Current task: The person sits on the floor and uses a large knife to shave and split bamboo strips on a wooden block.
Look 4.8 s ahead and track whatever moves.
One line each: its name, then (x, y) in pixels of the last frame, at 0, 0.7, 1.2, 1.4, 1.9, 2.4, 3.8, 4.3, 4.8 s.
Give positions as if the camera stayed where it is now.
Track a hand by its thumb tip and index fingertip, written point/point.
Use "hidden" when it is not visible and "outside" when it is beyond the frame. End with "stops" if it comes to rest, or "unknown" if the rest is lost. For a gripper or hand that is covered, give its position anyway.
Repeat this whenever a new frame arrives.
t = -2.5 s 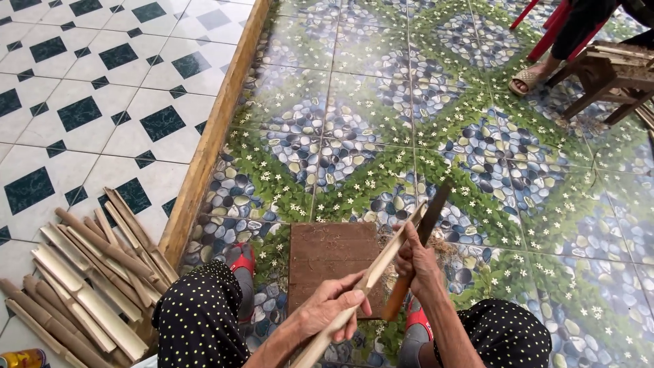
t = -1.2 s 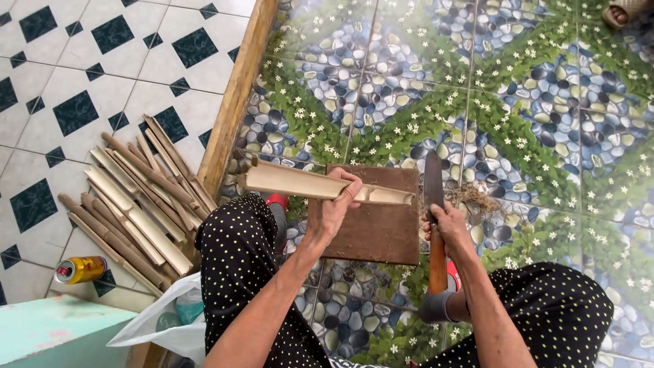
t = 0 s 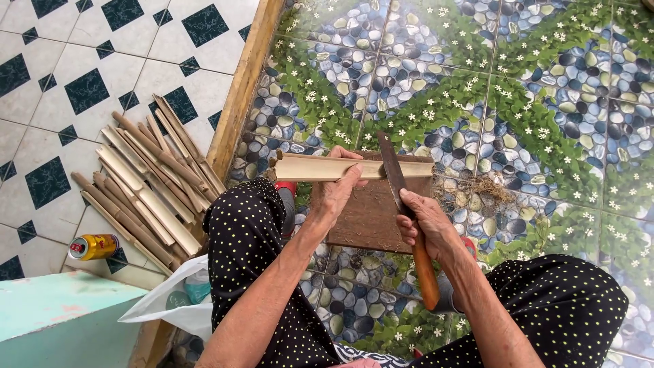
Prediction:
large knife with orange wooden handle: (407, 215) (431, 217) (431, 212) (415, 216) (397, 211) (391, 205) stops
split bamboo strip: (353, 169) (358, 175) (350, 165) (338, 165) (351, 161) (349, 142) (427, 142) (349, 105) outside
left hand: (364, 164)/(360, 160) (376, 173)/(377, 166) (361, 160)/(364, 154) (351, 156)/(359, 148) (357, 152)/(366, 160) (366, 161)/(368, 153) (410, 237)/(420, 201) (367, 157)/(379, 155) (373, 169)/(361, 131)
right hand: (400, 189)/(399, 202) (425, 188)/(423, 200) (432, 196)/(424, 200) (402, 219)/(416, 195) (391, 225)/(405, 195) (380, 229)/(340, 226) (534, 19)/(478, 2) (354, 233)/(354, 247) outside

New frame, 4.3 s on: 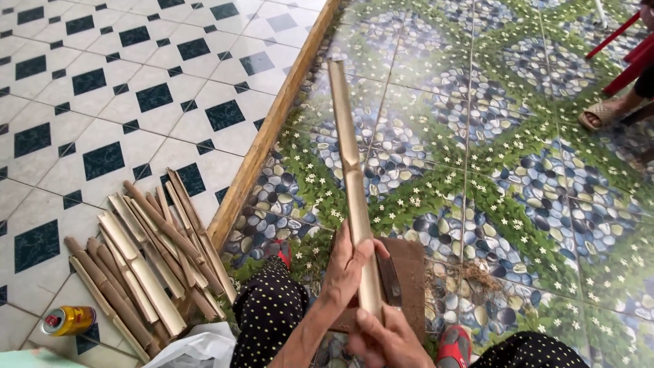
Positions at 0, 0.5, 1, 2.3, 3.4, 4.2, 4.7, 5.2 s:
large knife with orange wooden handle: (393, 294) (393, 294) (393, 294) (432, 296) (406, 291) (396, 288) (398, 290) (413, 292)
split bamboo strip: (356, 194) outside outside (339, 197) (331, 230) stops
left hand: (370, 239)/(379, 238) (377, 250)/(363, 215) (366, 247)/(365, 220) (373, 219)/(376, 214) (342, 232)/(342, 222) (338, 233)/(336, 222) (340, 241)/(331, 229) (342, 235)/(336, 222)
right hand: (357, 310)/(356, 325) (416, 15)/(410, 23) (405, 3)/(396, 7) (427, 283)/(428, 284) (407, 270)/(399, 275) (392, 265)/(387, 276) (400, 267)/(394, 278) (413, 271)/(406, 280)

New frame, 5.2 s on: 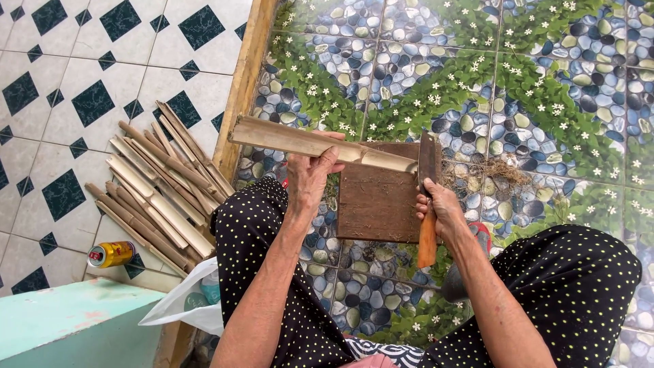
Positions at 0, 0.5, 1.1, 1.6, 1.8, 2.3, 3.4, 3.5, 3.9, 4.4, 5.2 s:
large knife with orange wooden handle: (427, 198) (418, 202) (392, 198) (415, 201) (399, 199) (396, 203) (403, 205) (390, 204) (408, 202) (390, 202) (400, 207)
split bamboo strip: (327, 147) (322, 147) (327, 149) (323, 147) (325, 148) (327, 147) (323, 146) (323, 147) (324, 147) (328, 149) (344, 154)
left hand: (337, 147)/(330, 134) (335, 148)/(327, 135) (334, 151)/(329, 139) (338, 149)/(332, 136) (337, 149)/(332, 137) (333, 153)/(327, 143) (328, 152)/(326, 142) (331, 151)/(329, 141) (332, 156)/(328, 146) (334, 164)/(330, 155) (358, 151)/(355, 147)
right hand: (425, 178)/(418, 187) (416, 184)/(411, 193) (388, 176)/(386, 194) (414, 181)/(409, 194) (395, 177)/(392, 194) (389, 182)/(389, 197) (399, 182)/(395, 199) (385, 184)/(384, 202) (405, 182)/(402, 197) (384, 180)/(381, 200) (395, 182)/(386, 195)

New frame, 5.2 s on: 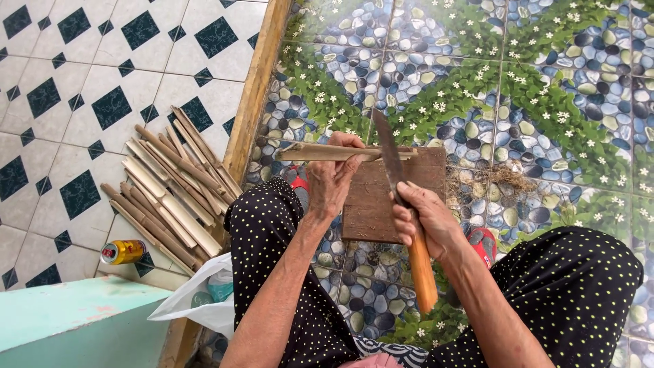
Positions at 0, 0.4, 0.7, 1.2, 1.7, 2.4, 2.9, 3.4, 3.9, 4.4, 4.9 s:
large knife with orange wooden handle: (404, 206) (407, 205) (398, 204) (400, 205) (400, 192) (394, 192) (393, 193) (423, 190) (449, 195) (463, 200) (493, 200)
split bamboo strip: (349, 153) (335, 147) (331, 146) (336, 148) (357, 161) (359, 167) (360, 164) (353, 160) (433, 195) (464, 204) (517, 180)
left hand: (362, 151)/(360, 146) (348, 143)/(343, 141) (345, 144)/(339, 140) (348, 146)/(344, 142) (372, 157)/(369, 159) (366, 164)/(366, 165) (370, 161)/(365, 164) (369, 159)/(369, 162) (429, 183)/(439, 177) (451, 195)/(458, 183) (447, 178)/(448, 173)
right hand: (398, 182)/(390, 194) (405, 184)/(396, 193) (396, 181)/(389, 196) (397, 181)/(389, 197) (400, 202)/(399, 186) (401, 206)/(393, 190) (405, 208)/(398, 193) (426, 203)/(420, 196) (433, 195)/(428, 200) (449, 191)/(442, 206) (492, 179)/(484, 160)

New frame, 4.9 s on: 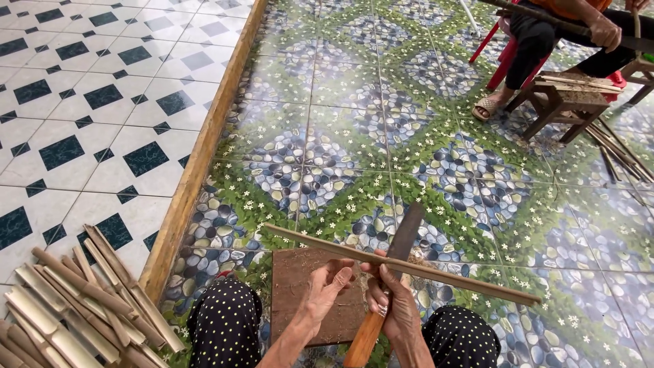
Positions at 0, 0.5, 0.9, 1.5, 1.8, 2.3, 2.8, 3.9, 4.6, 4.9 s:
large knife with orange wooden handle: (386, 284) (363, 296) (370, 306) (364, 289) (364, 283) (351, 286) (351, 299) (340, 290) (326, 296) (327, 294)
split bamboo strip: (399, 266) (321, 258) (255, 244) (288, 232) (281, 238) (268, 245) (276, 245) (263, 251) (271, 249) (270, 252)
left hand: (350, 271)/(353, 265) (323, 263)/(328, 254) (276, 238)/(277, 239) (309, 241)/(305, 236) (300, 243)/(301, 238) (280, 242)/(282, 243) (284, 244)/(287, 239) (276, 249)/(273, 247) (275, 255)/(271, 254) (282, 247)/(280, 245)
right hand: (381, 267)/(374, 253) (362, 270)/(355, 273) (367, 290)/(359, 289) (356, 276)/(355, 272) (359, 268)/(361, 269) (345, 267)/(347, 271) (346, 276)/(346, 282) (333, 271)/(335, 279) (317, 271)/(316, 286) (319, 269)/(317, 284)

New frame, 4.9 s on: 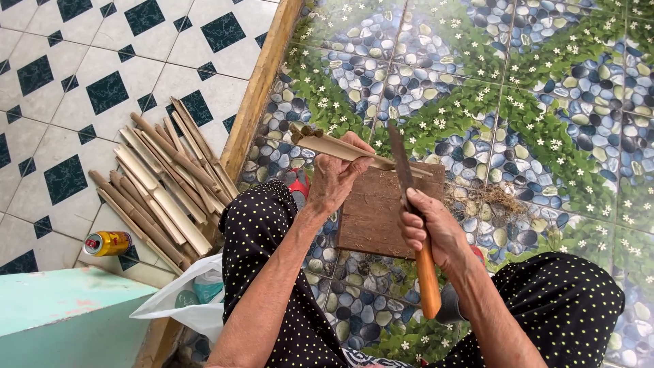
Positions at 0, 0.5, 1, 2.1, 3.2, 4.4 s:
large knife with orange wooden handle: (414, 216) (420, 215) (420, 219) (425, 214) (403, 195) hidden
split bamboo strip: (360, 156) (364, 158) (352, 149) (360, 149) (370, 173) (366, 155)
left hand: (375, 154)/(373, 151) (379, 157)/(380, 156) (372, 150)/(371, 147) (384, 165)/(379, 145) (395, 178)/(387, 167) (380, 158)/(373, 148)
right hand: (409, 187)/(404, 202) (413, 188)/(411, 200) (412, 190)/(414, 204) (418, 202)/(412, 195) (421, 219)/(413, 203) unknown

